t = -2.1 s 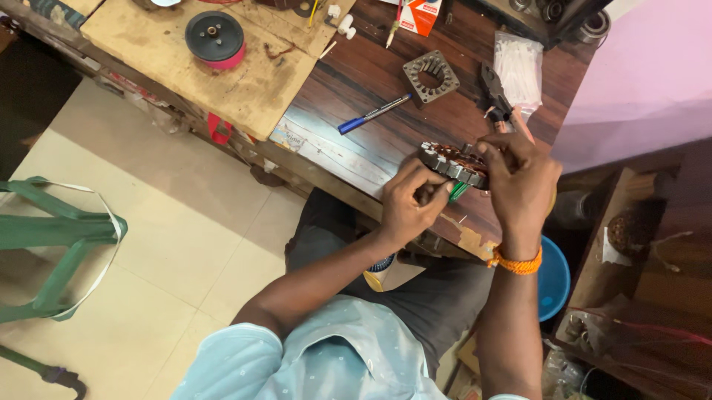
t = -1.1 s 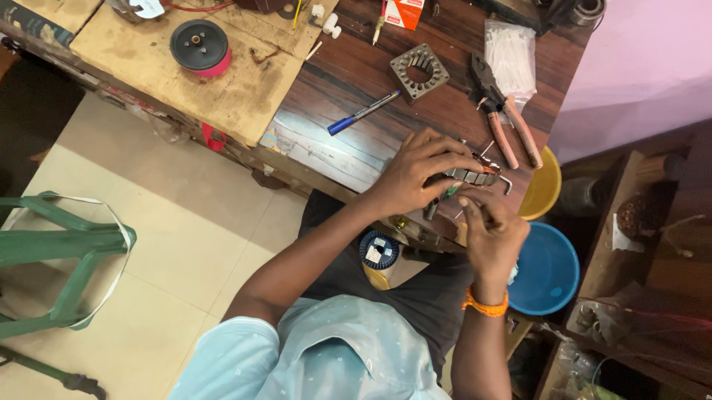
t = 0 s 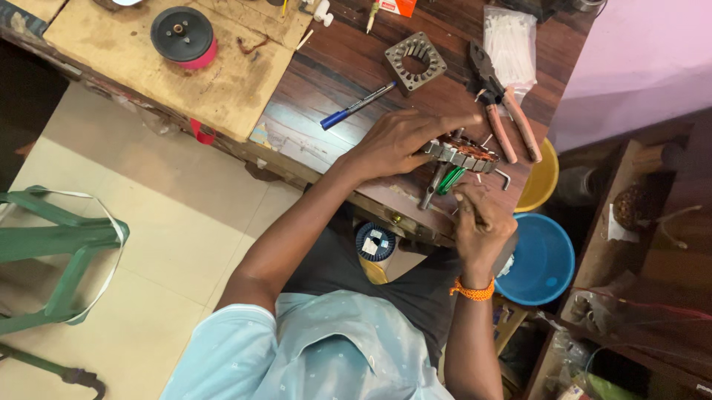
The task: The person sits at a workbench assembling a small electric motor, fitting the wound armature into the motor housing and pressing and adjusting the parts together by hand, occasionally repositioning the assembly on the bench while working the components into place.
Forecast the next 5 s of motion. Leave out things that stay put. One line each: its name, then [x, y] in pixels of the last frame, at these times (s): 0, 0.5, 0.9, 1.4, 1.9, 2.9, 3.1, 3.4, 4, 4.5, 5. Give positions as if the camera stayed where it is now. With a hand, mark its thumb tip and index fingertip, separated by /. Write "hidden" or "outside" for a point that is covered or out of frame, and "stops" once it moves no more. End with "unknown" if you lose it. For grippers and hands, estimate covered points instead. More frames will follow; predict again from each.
copper-wound motor armature with shaft: [459, 153] [453, 147] [454, 144] [457, 146] [458, 157] [453, 146] [443, 143] [450, 146] [466, 162] [451, 147] [454, 147]
left hand: [434, 157]/[474, 117] [433, 191]/[452, 178] [451, 173]/[445, 166] [458, 166]/[452, 164] [461, 176]/[471, 117] [446, 167]/[438, 167] [443, 163]/[434, 167] [449, 166]/[444, 162] [462, 175]/[480, 149] [445, 177]/[447, 167] [444, 182]/[457, 173]
right hand: [464, 198]/[463, 187] [459, 209]/[458, 200] [481, 166]/[490, 166] [492, 123]/[493, 121] [501, 169]/[506, 169] [481, 184]/[483, 179] [471, 146]/[474, 144] [484, 125]/[485, 121] [471, 185]/[479, 183] [457, 207]/[460, 202] [472, 202]/[477, 195]

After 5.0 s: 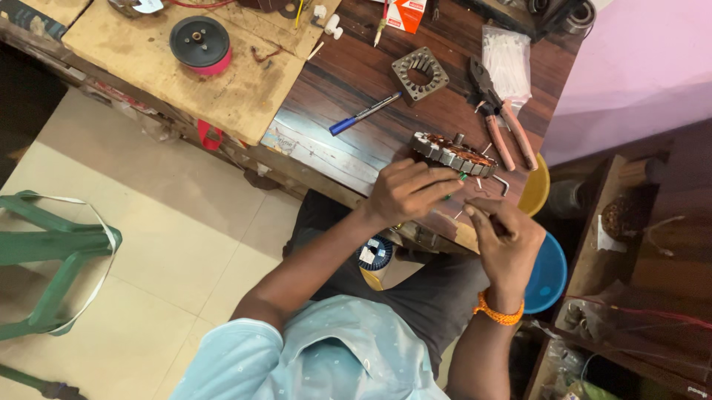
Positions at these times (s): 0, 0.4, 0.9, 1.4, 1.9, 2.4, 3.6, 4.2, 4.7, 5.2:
copper-wound motor armature with shaft: [455, 154] [444, 152] [467, 163] [464, 168] [458, 157] [453, 152] [466, 167] [463, 162] [454, 154] [449, 153]
left hand: [445, 188]/[458, 179] [443, 171]/[439, 169] [470, 188]/[470, 150] [455, 182]/[480, 148] [452, 193]/[471, 182] [446, 177]/[441, 173] [461, 180]/[476, 155] [456, 186]/[476, 170] [444, 177]/[439, 176] [448, 171]/[438, 175]
right hand: [471, 208]/[477, 202] [467, 154]/[472, 150] [491, 137]/[494, 135] [484, 195]/[491, 194] [451, 208]/[456, 206] [474, 179]/[479, 174] [480, 191]/[486, 189] [460, 194]/[466, 193] [478, 198]/[481, 190] [473, 137]/[471, 132]

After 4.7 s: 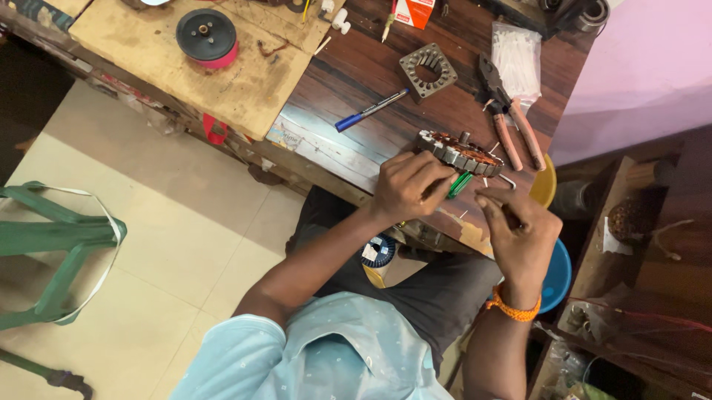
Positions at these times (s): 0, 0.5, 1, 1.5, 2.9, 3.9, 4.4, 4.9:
copper-wound motor armature with shaft: [461, 153] [455, 151] [462, 153] [474, 167] [411, 157] [452, 164] [457, 158] [459, 159]
left hand: [450, 175]/[444, 175] [454, 169]/[444, 174] [457, 177]/[453, 170] [468, 178]/[486, 162] [395, 163]/[421, 139] [420, 183]/[452, 180] [443, 190]/[445, 182] [459, 185]/[454, 187]
right hand: [484, 198]/[487, 189] [480, 136]/[478, 131] [496, 129]/[497, 129] [509, 190]/[512, 188] [418, 208]/[416, 197] [432, 210]/[427, 202] [475, 189]/[482, 187] [490, 140]/[492, 142]

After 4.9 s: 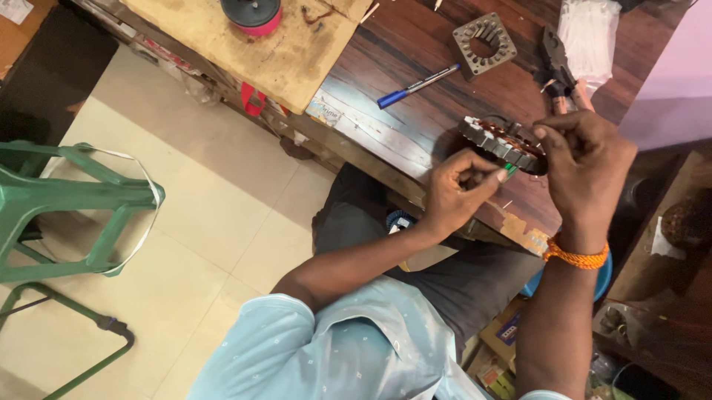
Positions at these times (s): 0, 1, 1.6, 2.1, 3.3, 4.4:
copper-wound motor armature with shaft: [503, 146] [511, 159] [492, 139] [516, 158] [496, 142] [511, 159]
left hand: [500, 173]/[495, 175] [496, 174]/[535, 150] [494, 168]/[486, 168] [515, 177]/[541, 145] [498, 164]/[487, 167] [499, 170]/[530, 145]
right hand: [542, 127]/[544, 128] [489, 193]/[494, 192] [521, 154]/[529, 151] [552, 157]/[556, 152] [529, 134]/[531, 128] [508, 192]/[513, 188]

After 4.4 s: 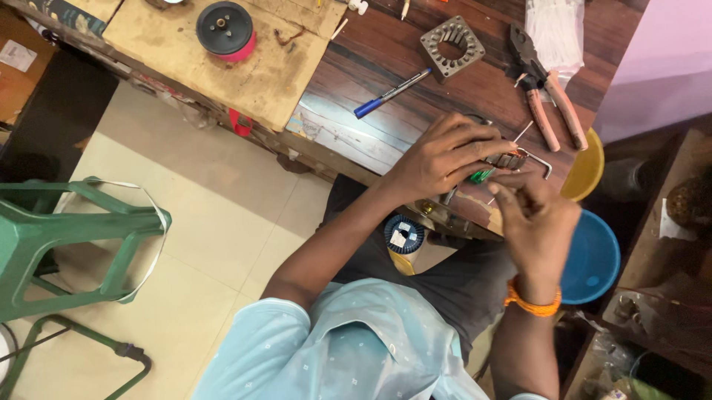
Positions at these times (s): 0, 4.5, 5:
copper-wound motor armature with shaft: [495, 154] hidden [469, 144]
right hand: [498, 188]/[502, 182] [379, 158]/[385, 146] [430, 227]/[434, 218]

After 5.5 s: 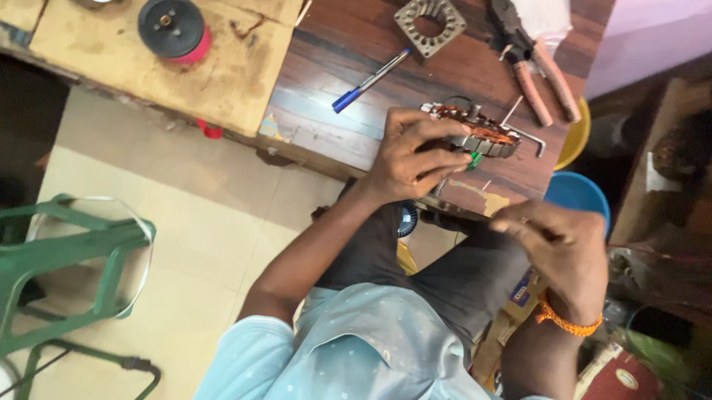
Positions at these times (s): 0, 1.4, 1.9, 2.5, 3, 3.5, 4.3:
copper-wound motor armature with shaft: [475, 131] [471, 135] [460, 125] [458, 123] [473, 132] [460, 125] [456, 120]
left hand: [458, 166]/[462, 160] [452, 149]/[472, 129] [455, 159]/[467, 153] [460, 145]/[453, 141] [464, 153]/[482, 108] [456, 160]/[465, 154] [459, 140]/[446, 147]
right hand: [502, 215]/[502, 209] [470, 173]/[476, 170] [458, 184]/[460, 175] [488, 103]/[490, 99] [490, 158]/[499, 154] [460, 185]/[459, 178] [479, 95]/[485, 91]

